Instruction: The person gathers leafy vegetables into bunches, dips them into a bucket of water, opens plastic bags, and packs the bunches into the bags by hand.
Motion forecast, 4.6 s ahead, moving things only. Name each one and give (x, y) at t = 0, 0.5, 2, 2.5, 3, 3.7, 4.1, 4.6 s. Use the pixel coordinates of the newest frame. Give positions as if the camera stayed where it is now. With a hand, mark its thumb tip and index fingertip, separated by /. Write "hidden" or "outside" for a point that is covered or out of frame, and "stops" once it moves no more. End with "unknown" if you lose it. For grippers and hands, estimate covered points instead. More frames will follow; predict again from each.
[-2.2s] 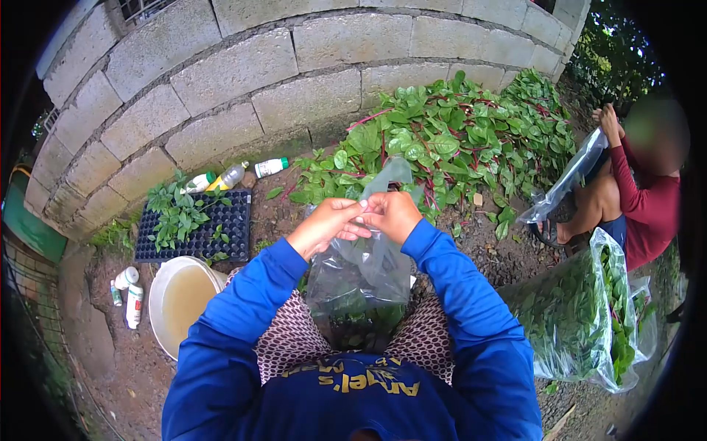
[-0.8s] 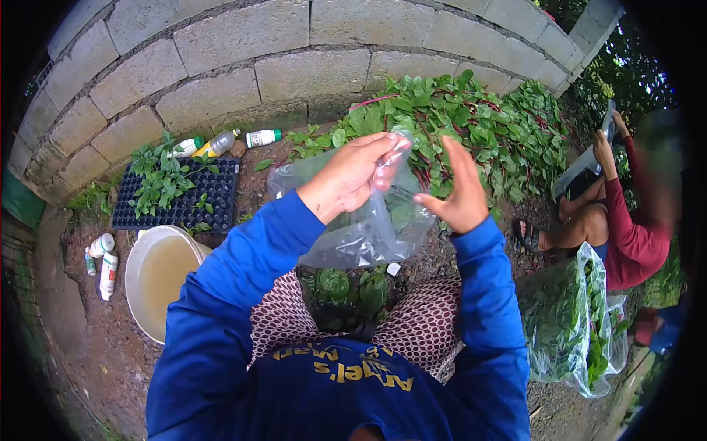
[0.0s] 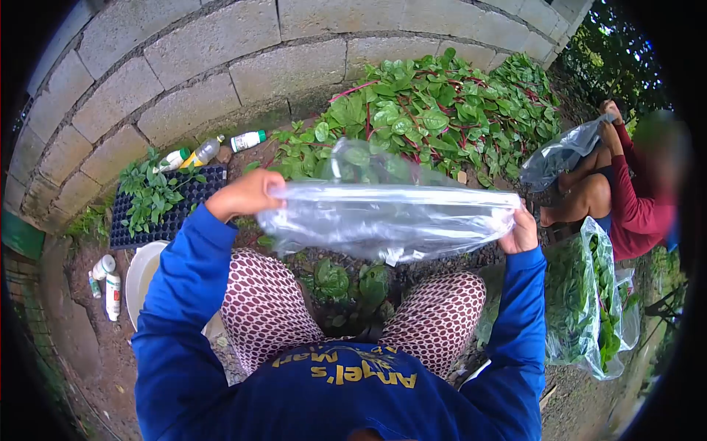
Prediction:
clear plastic bag: (387, 215) (355, 238) (374, 272) (356, 265) (327, 248) stops
bunch of red-stemmed leafy greens: hidden (355, 176) (355, 176) (355, 176) (355, 176) (347, 172) (317, 174) (327, 136)
left hand: (280, 207)/(280, 195) (269, 201)/(277, 204) (300, 270)/(310, 265) (289, 253)/(300, 245) (280, 218)/(278, 219) (268, 164)/(263, 164) (271, 199)/(271, 199) (311, 183)/(312, 193)
right hand: (515, 208)/(502, 192) (445, 249)/(431, 235) (456, 249)/(454, 247) (434, 267)/(430, 263) (413, 218)/(414, 223) (339, 207)/(343, 208) (317, 210)/(318, 211) (327, 188)/(328, 181)

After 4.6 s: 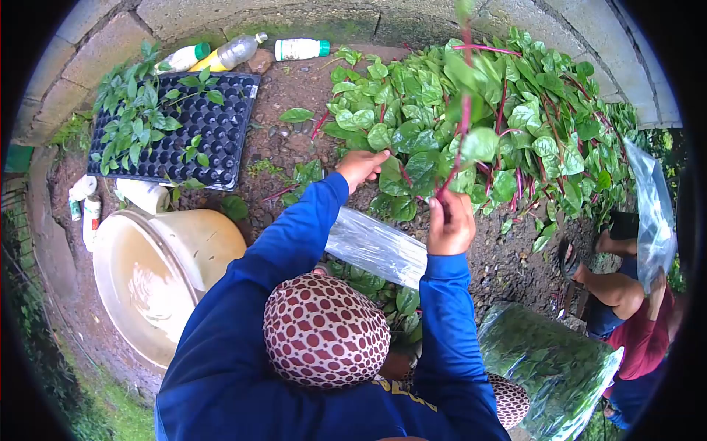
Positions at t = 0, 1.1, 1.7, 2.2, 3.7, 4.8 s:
bunch of red-stemmed leafy greens: (464, 116) (386, 99) (368, 127) (391, 110) (346, 143) (347, 144)
left hand: (389, 153)/(382, 164) (371, 172)/(371, 171) (361, 159)/(360, 158) (324, 118)/(316, 114) (362, 163)/(368, 166) (367, 167)/(367, 162)
right hand: (432, 198)/(438, 190) (399, 152)/(402, 155) (369, 170)/(366, 169) (393, 160)/(391, 160) (456, 77)/(462, 78) (376, 183)/(387, 188)

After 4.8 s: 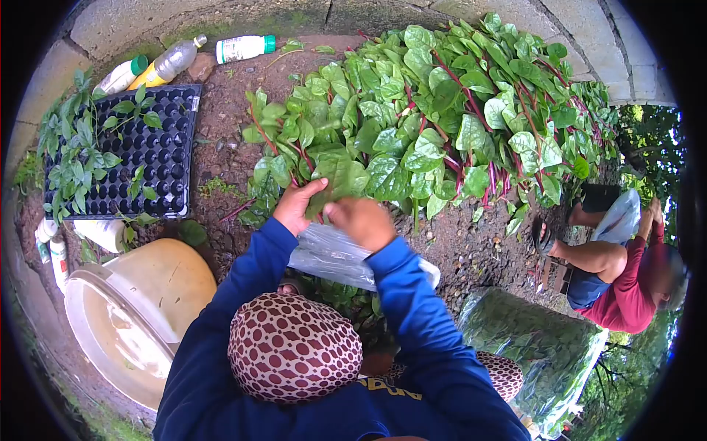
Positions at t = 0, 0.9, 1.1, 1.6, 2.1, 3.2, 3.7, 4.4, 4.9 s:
bunch of red-stemmed leafy greens: (300, 154) (271, 166) (262, 165) (252, 163) (244, 159) (246, 158) (250, 158) (225, 192) (220, 222)
left hand: (325, 179)/(325, 172) (300, 186)/(298, 179) (292, 183)/(289, 175) (284, 177)/(283, 170) (277, 174)/(275, 167) (284, 173)/(282, 167) (286, 178)/(285, 170) (266, 212)/(262, 203) (255, 246)/(254, 234)
right hand: (336, 198)/(349, 199) (404, 189)/(422, 173) (364, 216)/(367, 200) (359, 183)/(370, 172) (346, 155)/(364, 129) (357, 157)/(380, 134) (371, 157)/(385, 143) (342, 183)/(360, 163) (380, 192)/(378, 186)

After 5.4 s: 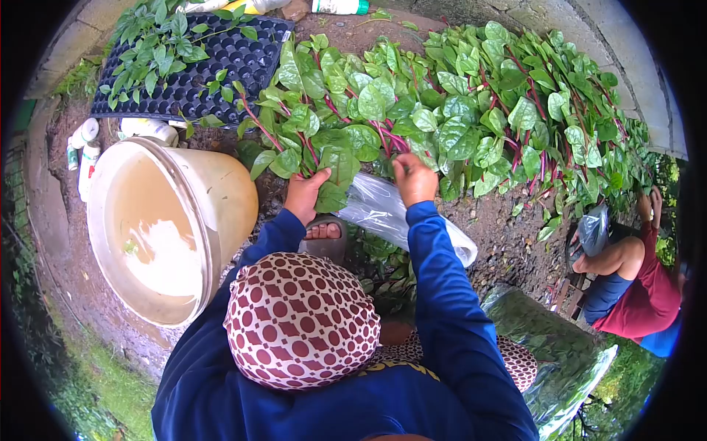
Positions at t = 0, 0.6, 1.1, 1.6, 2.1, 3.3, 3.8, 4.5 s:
bunch of red-stemmed leafy greens: (293, 141) (302, 127) (302, 134) (303, 125) (277, 121) (280, 126) (277, 138) (319, 116)
left hand: (329, 170)/(330, 159) (333, 157)/(333, 145) (332, 161)/(334, 154) (311, 171)/(319, 161) (288, 164)/(297, 158) (304, 186)/(309, 173) (306, 190)/(305, 175) (346, 150)/(341, 139)
right hand: (395, 159)/(401, 157) (350, 135)/(354, 134) (379, 150)/(387, 156) (361, 166)/(364, 166) (344, 123)/(351, 120) (345, 93)/(329, 97) (344, 87)/(343, 88) (413, 149)/(418, 145)

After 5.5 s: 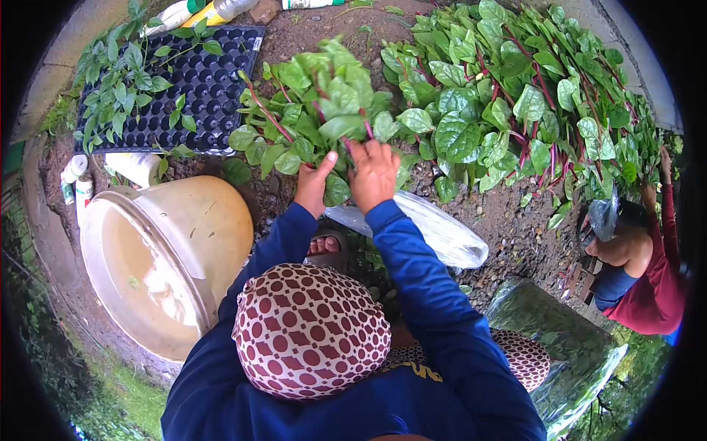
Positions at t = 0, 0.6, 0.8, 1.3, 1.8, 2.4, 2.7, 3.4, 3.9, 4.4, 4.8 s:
clear plastic bag: (425, 226) (425, 226) (425, 226) (425, 226) (425, 226) (386, 230) (384, 216) (432, 230) (380, 219) (402, 214) (427, 220)
bunch of red-stemmed leafy greens: (315, 116) (312, 131) (314, 132) (313, 115) (433, 76) (534, 184) (496, 160) (359, 201) (395, 214) (379, 218) (379, 204)
left hand: (334, 155)/(332, 147) (327, 156)/(325, 149) (327, 155)/(326, 148) (320, 145)/(345, 141) (317, 143)/(352, 119) (340, 205)/(323, 194) (345, 176)/(347, 171) (332, 187)/(347, 186) (318, 192)/(328, 183) (300, 193)/(305, 185) (328, 219)/(311, 193)
right hand: (353, 168)/(352, 141) (399, 135)/(399, 131) (381, 131)/(379, 131) (331, 183)/(372, 137) (389, 153)/(391, 149) (509, 233)/(506, 215) (469, 244)/(466, 222) (414, 234)/(412, 207) (440, 245)/(440, 231) (423, 253)/(440, 220) (419, 249)/(428, 237)

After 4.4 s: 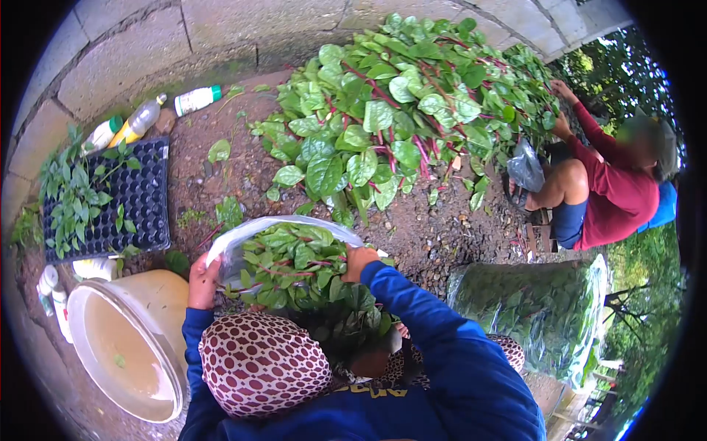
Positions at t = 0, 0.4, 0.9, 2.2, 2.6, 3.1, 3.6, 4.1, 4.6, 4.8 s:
clear plastic bag: (285, 248) (281, 240) (264, 239) (299, 247) (320, 243) stops
bunch of red-stemmed leafy greens: (293, 265) (285, 252) (278, 246) (291, 255) (321, 267) stops
red-stemmed leafy sprig: (356, 75) (356, 75) (356, 75) (356, 75) (356, 75) (353, 74) (298, 133) (274, 149) stops
handful of red-stemmed leafy greens: hidden hidden hidden hidden hidden (426, 68) (426, 68) (403, 71) (394, 66) (350, 83)
left hand: (217, 260)/(221, 254) (236, 271)/(215, 254) (306, 300)/(310, 285) (235, 253)/(231, 244) (208, 226)/(208, 214) (328, 148)/(331, 145) (317, 151)/(321, 144) (293, 157)/(296, 152) stops
right hand: (343, 280)/(349, 248) (333, 277)/(340, 265) (325, 272)/(332, 270) (343, 276)/(348, 264) (369, 251)/(359, 215) (382, 94)/(382, 97) (425, 82)/(448, 65) (408, 102)/(434, 63) (410, 105)/(416, 65) (374, 120)/(367, 86)

